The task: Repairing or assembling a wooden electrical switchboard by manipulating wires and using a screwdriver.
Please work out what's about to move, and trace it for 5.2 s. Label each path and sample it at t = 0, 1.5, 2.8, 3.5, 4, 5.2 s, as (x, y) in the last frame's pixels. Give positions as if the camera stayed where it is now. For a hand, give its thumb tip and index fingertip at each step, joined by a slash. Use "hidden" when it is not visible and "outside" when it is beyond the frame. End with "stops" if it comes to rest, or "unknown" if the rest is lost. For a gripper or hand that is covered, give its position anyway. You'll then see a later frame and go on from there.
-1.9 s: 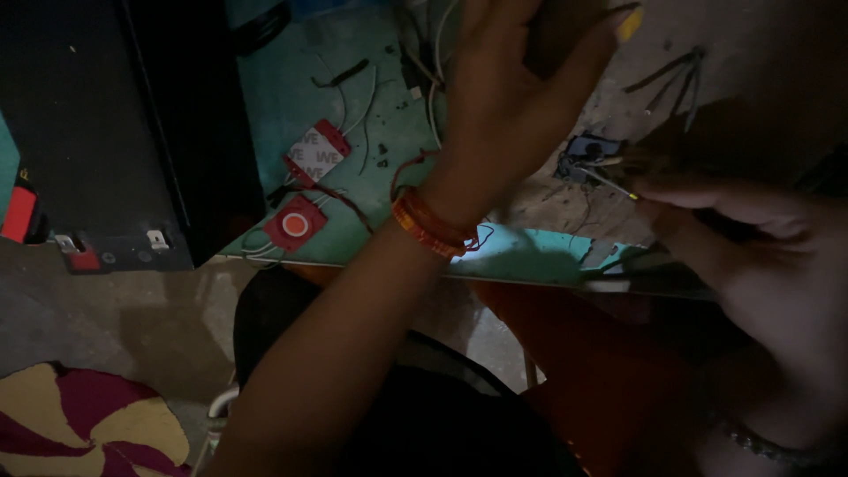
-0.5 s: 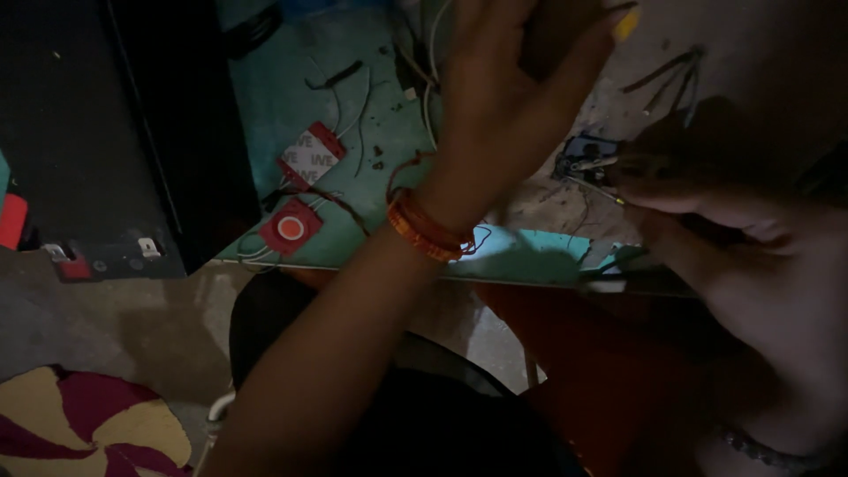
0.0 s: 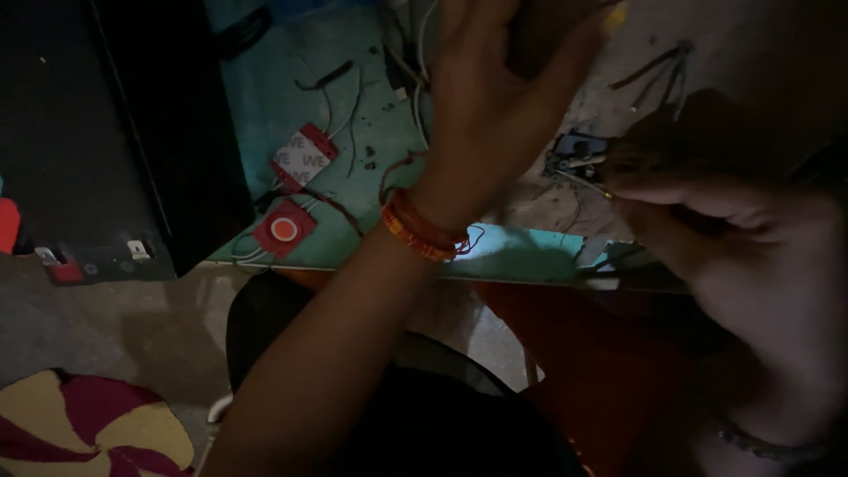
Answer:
yellow-handled screwdriver: (607, 193) (584, 192) (565, 210) (570, 213) (570, 209) (567, 218)
left hand: (594, 24)/outside (588, 25)/outside (597, 20)/outside (596, 19)/outside (598, 21)/outside (588, 20)/(566, 1)
right hand: (631, 204)/(626, 178) (595, 202)/(604, 178) (551, 198)/(574, 188) (569, 196)/(581, 198) (563, 206)/(586, 193) (560, 213)/(580, 207)

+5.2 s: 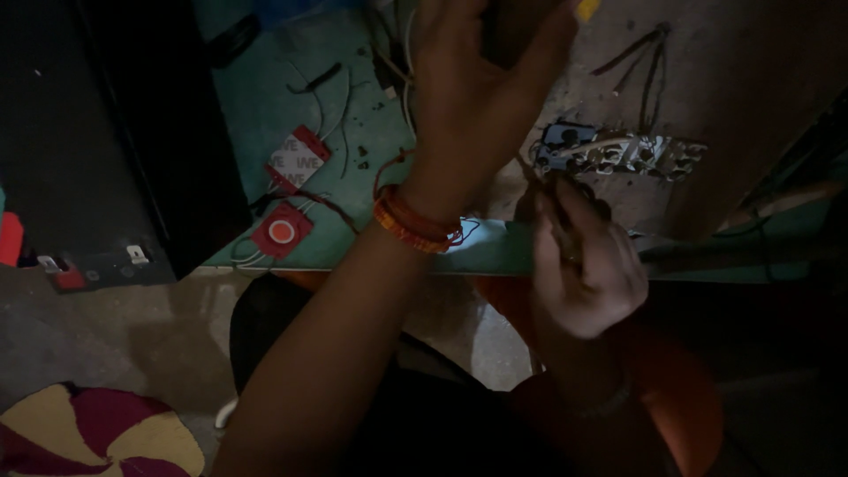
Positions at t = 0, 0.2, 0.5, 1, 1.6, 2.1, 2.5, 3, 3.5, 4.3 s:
yellow-handled screwdriver: (554, 212) (557, 209) (554, 205) (570, 212) (620, 177) (631, 175) (683, 185) (645, 181) (608, 177) (618, 156)
wooden switchboard panel: (643, 87) (641, 87) (642, 86) (646, 87) (645, 88) (648, 85) (649, 91) (654, 97) (657, 93) (660, 84)
left hand: (562, 13)/outside (564, 11)/(540, 5) (568, 13)/outside (566, 15)/outside (565, 12)/outside (568, 9)/outside (549, 87)/(529, 44) (509, 174)/(522, 150) (525, 166)/(527, 142) (510, 171)/(532, 137)
right hand: (547, 207)/(566, 200) (546, 194)/(563, 178) (543, 189)/(559, 178) (561, 210)/(579, 197) (645, 165)/(615, 142) (631, 162)/(622, 128) (657, 173)/(677, 147) (751, 189)/(773, 174) (611, 158)/(600, 138) (623, 151)/(615, 131)

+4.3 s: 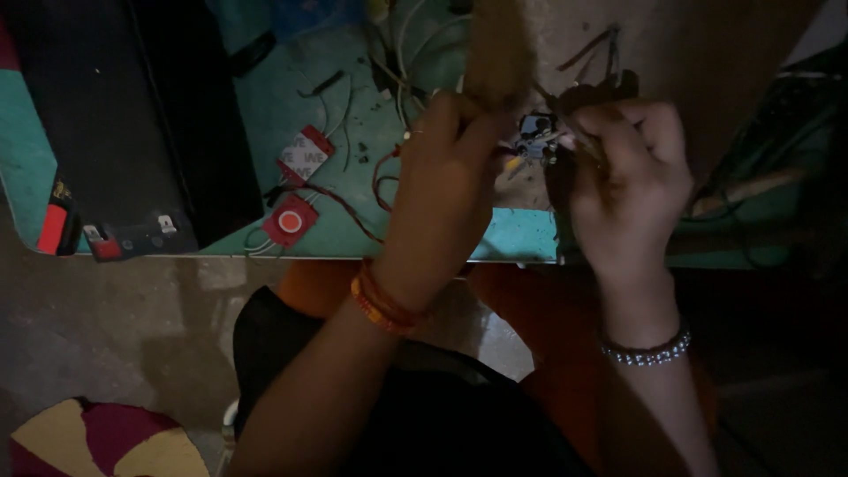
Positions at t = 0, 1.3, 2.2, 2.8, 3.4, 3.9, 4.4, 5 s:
yellow-handled screwdriver: (588, 143) (594, 144) (592, 143) (590, 144) (589, 140) (610, 152) (587, 159) (601, 159)
left hand: (495, 157)/(511, 124) (481, 151)/(512, 116) (498, 153)/(493, 137) (502, 157)/(493, 132) (504, 159)/(502, 120) (483, 137)/(485, 109) (495, 157)/(503, 121) (497, 155)/(510, 131)
right hand: (594, 140)/(583, 120) (572, 124)/(571, 129) (568, 129)/(579, 125) (562, 124)/(570, 128) (569, 127)/(568, 124) (562, 149)/(579, 129) (569, 145)/(579, 120) (564, 139)/(585, 129)

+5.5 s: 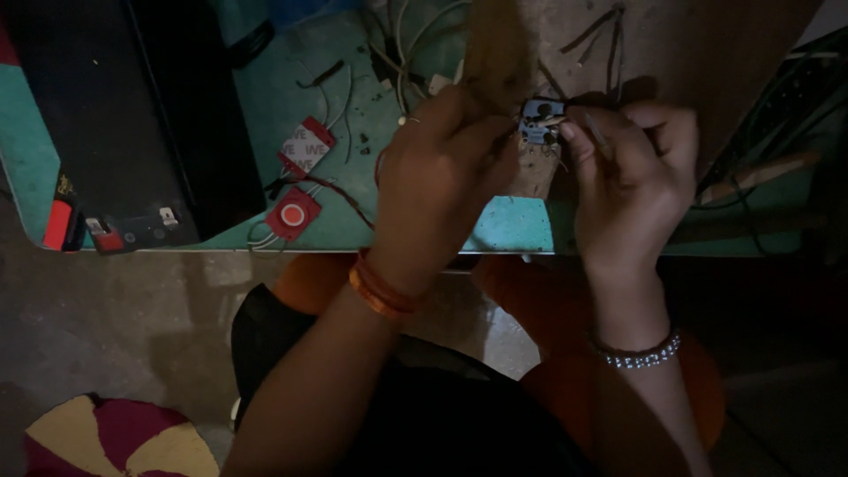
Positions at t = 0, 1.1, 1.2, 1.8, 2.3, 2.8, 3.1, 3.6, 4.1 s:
yellow-handled screwdriver: (603, 146) (603, 139) (607, 142) (616, 139) (618, 136) (619, 135) (616, 136) (590, 151) (584, 150)
left hand: (511, 142)/(506, 121) (507, 144)/(502, 115) (505, 144)/(501, 116) (501, 145)/(500, 123) (494, 146)/(499, 127) (513, 147)/(511, 115) (502, 144)/(510, 115) (489, 146)/(514, 102) (490, 152)/(515, 110)
right hand: (567, 126)/(586, 111) (570, 125)/(585, 115) (568, 127)/(584, 112) (569, 126)/(579, 115) (568, 130)/(579, 120) (566, 127)/(579, 120) (568, 130)/(577, 121) (578, 140)/(575, 117) (591, 130)/(579, 121)

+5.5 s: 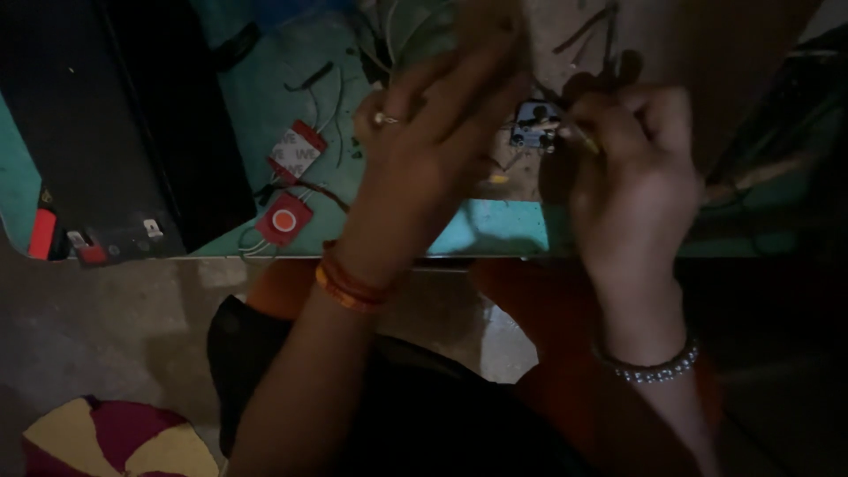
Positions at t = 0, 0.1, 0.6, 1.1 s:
yellow-handled screwdriver: (588, 142) (596, 132) (602, 142) (639, 114)
left hand: (479, 150)/(514, 90) (475, 138)/(521, 83) (447, 138)/(510, 71) (450, 141)/(511, 75)
right hand: (595, 133)/(580, 109) (602, 127)/(589, 105) (604, 128)/(598, 114) (586, 137)/(626, 148)

